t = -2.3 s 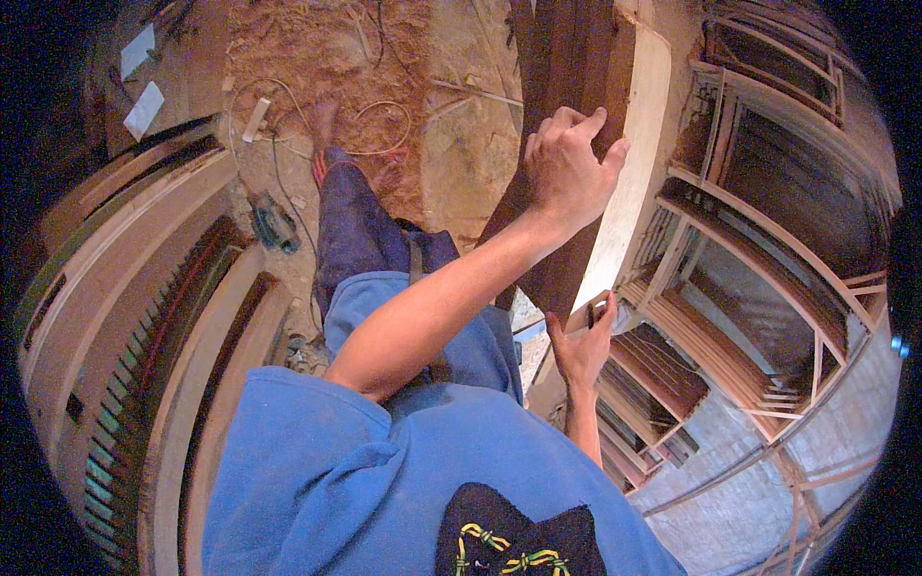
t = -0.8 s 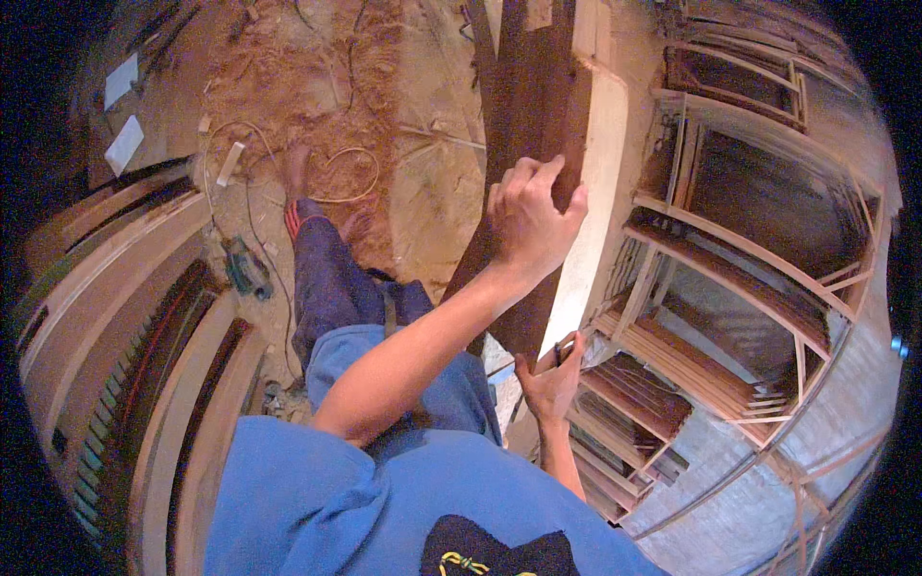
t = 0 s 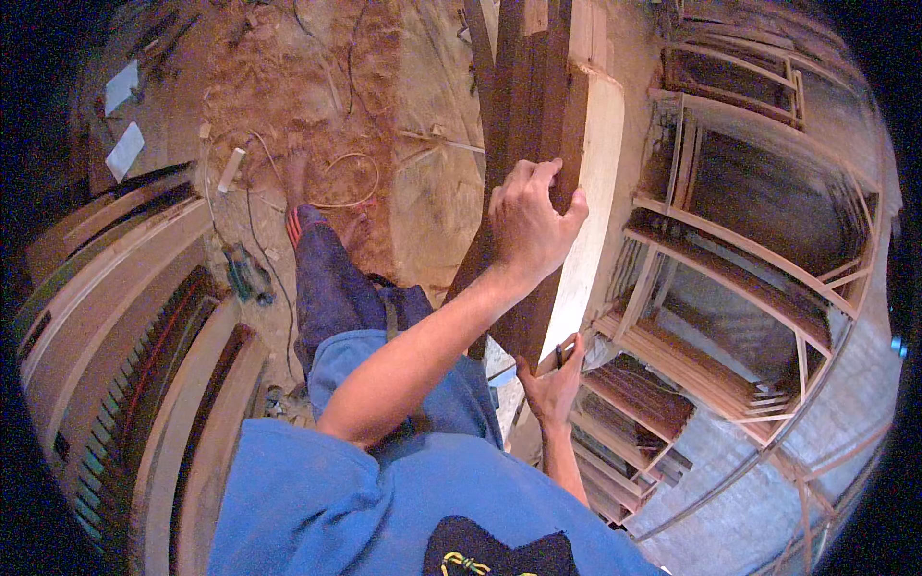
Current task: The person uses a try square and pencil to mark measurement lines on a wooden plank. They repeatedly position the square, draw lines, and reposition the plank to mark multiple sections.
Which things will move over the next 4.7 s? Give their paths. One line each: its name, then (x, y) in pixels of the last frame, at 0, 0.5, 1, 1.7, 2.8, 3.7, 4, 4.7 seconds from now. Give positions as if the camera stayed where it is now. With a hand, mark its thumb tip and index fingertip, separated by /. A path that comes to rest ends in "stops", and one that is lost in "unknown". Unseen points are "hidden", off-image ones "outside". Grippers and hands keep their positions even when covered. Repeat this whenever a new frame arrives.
steel try square with black handle: hidden hidden hidden (588, 409) (744, 283) (584, 252) (584, 254) (581, 243)
dark pencil: (559, 356) (564, 364) (498, 409) hidden (675, 385) (666, 336) (666, 336) (657, 320)
left hand: (577, 195)/(555, 166) (578, 194)/(551, 161) (531, 228)/(504, 209) (439, 244)/(426, 222) (383, 265)/(388, 254) (471, 274)/(467, 252) (473, 275)/(469, 253) (528, 308)/(496, 238)
right hand: (518, 358)/(582, 334) (531, 363)/(584, 342) (480, 409)/(508, 390) (579, 406)/(578, 411) (723, 364)/(717, 339) (627, 321)/(644, 291) (625, 323)/(639, 293) (617, 304)/(626, 292)

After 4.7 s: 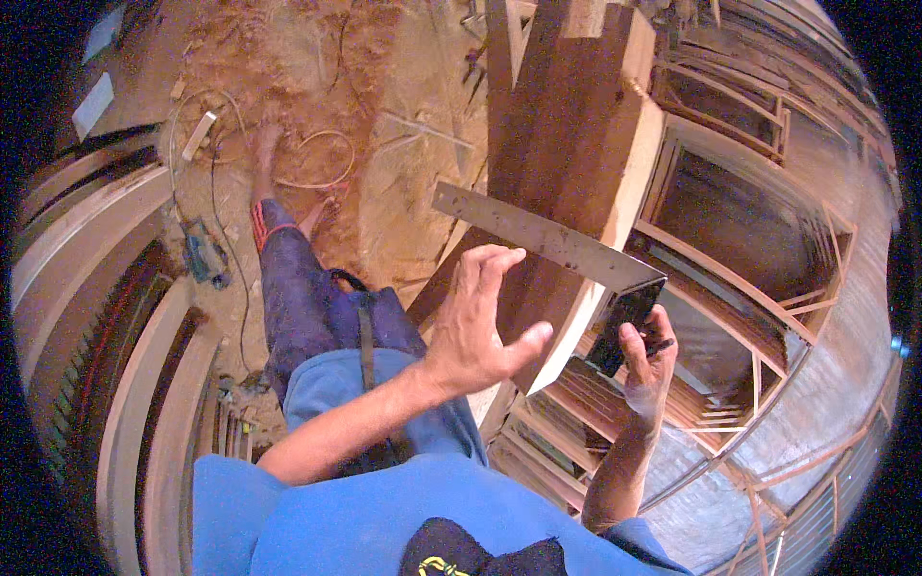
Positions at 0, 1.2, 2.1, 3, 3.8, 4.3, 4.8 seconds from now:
steel try square with black handle: (591, 261) (602, 160) (602, 163) hidden (601, 160) (601, 159) (591, 206)
dark pencil: (660, 346) (661, 233) (685, 209) (533, 85) (626, 91) (662, 210) (646, 259)
left hand: (541, 328)/(516, 249) (620, 270)/(584, 153) (624, 269)/(583, 160) unknown
right hand: (622, 326)/(631, 315) (625, 215)/(630, 210) (656, 196)/(661, 205) (523, 102)/(530, 93) (615, 102)/(637, 97) (635, 203)/(644, 202) (613, 256)/(612, 258)

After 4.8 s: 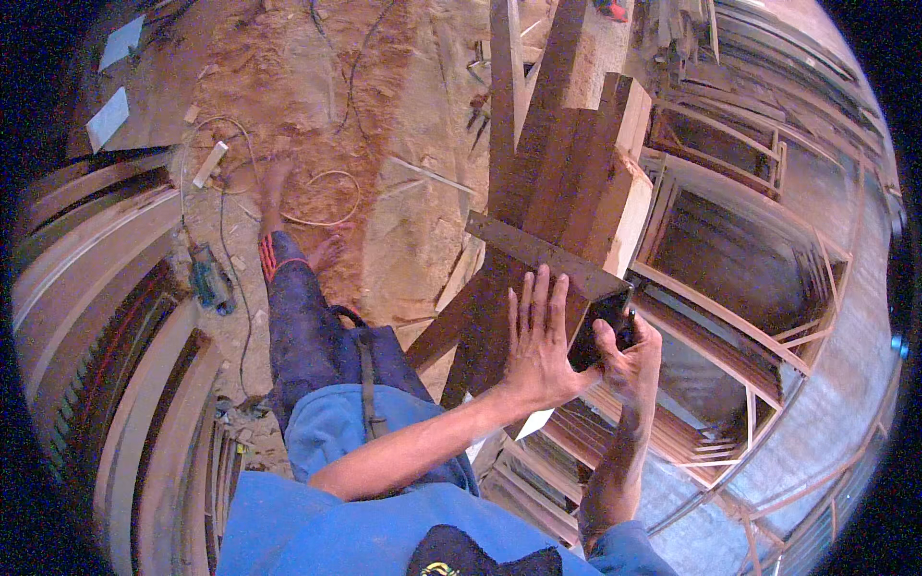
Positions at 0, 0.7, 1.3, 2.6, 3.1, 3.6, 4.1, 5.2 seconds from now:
dark pencil: (630, 323) (631, 308) (632, 306) (700, 283) (526, 188) (520, 189) (617, 227) hidden
right hand: (598, 321)/(598, 321) (600, 306)/(598, 292) (602, 303)/(599, 293) (741, 268)/(705, 265) (528, 194)/(519, 173) (518, 203)/(511, 182) (599, 242)/(624, 231) (593, 313)/(593, 307)

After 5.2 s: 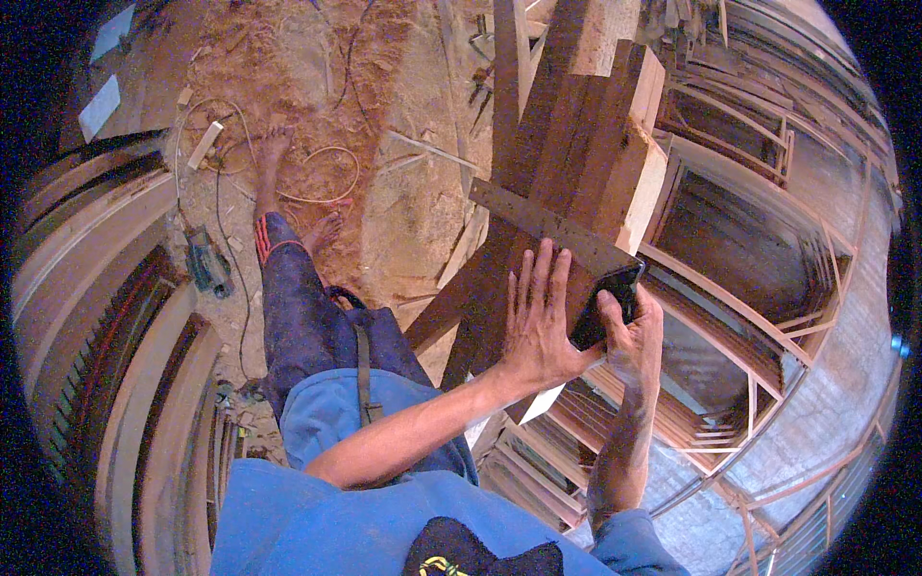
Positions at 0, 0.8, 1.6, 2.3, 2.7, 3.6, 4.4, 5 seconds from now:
steel try square with black handle: (591, 248) (592, 243) (591, 242) (589, 238) (588, 235) (595, 236) (480, 392) (615, 384)
dark pencil: hidden hidden hidden (568, 176) (536, 165) (730, 283) (559, 451) (444, 512)
right hand: (601, 293)/(601, 286) (604, 287)/(604, 279) (604, 284)/(603, 279) (589, 168)/(591, 157) (535, 178)/(526, 155) (731, 261)/(734, 268) (586, 453)/(566, 450) (460, 516)/(444, 499)

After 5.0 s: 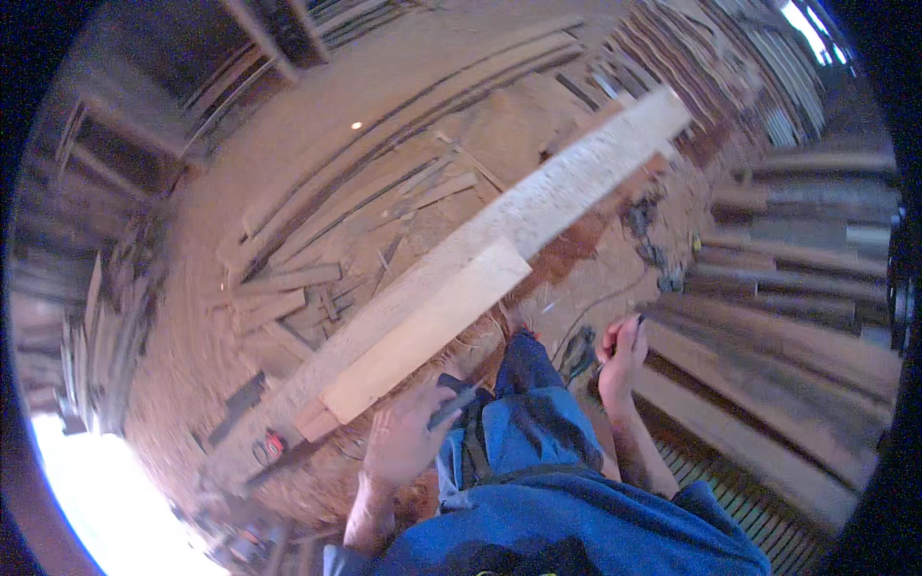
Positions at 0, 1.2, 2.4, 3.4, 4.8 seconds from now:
steel try square with black handle: (451, 408) (486, 301) (488, 287) stops
dark pencil: (622, 343) (536, 419) (505, 416) (501, 419) (524, 310)
left hand: (457, 414)/(450, 398) (474, 309)/(464, 306) stops
right hand: (631, 318)/(616, 332) (543, 413)/(524, 420) (521, 406)/(506, 413) (518, 406)/(502, 412) (536, 316)/(526, 311)

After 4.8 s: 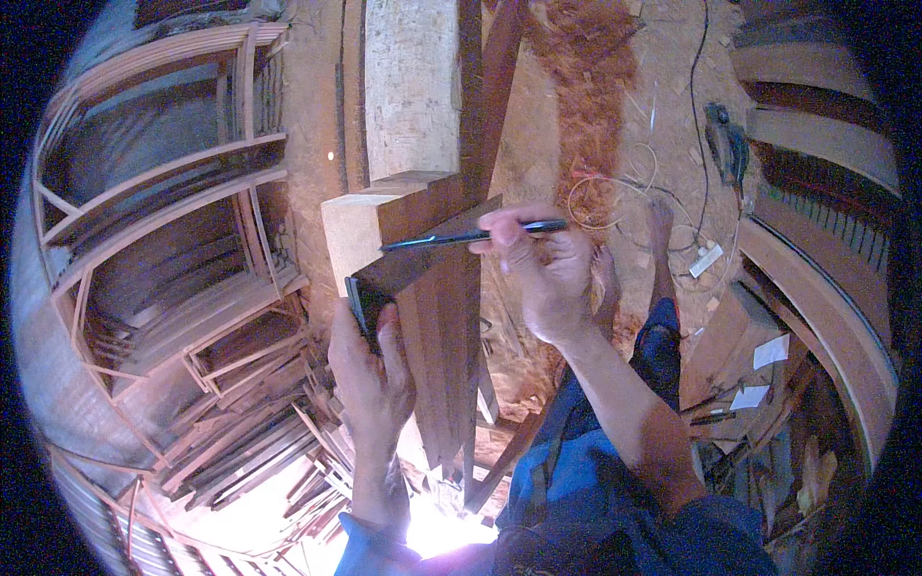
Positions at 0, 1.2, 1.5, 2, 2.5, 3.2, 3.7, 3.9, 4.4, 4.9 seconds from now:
steel try square with black handle: (401, 265) (401, 275) (401, 273) (401, 274) (400, 278) (404, 270) (257, 417) (356, 346) (381, 287) (373, 271)
dark pencil: (473, 235) (577, 235) (578, 236) (573, 233) (451, 256) (575, 234) (505, 456) (459, 401) (474, 332) (463, 326)
left hand: (385, 305)/(378, 303) (385, 319)/(379, 317) (384, 318)/(378, 319) (385, 318)/(379, 317) (385, 319)/(380, 317) (387, 322)/(381, 320) (379, 491)/(320, 459) (445, 408)/(385, 383) (470, 367)/(366, 307) (447, 341)/(357, 285)
right hand: (501, 226)/(489, 225) (612, 230)/(596, 227) (610, 232)/(596, 229) (606, 228)/(591, 225) (489, 241)/(473, 242) (595, 218)/(582, 228) (447, 469)/(458, 429) (416, 434)/(441, 407) (435, 347)/(445, 339) (426, 334)/(438, 327)

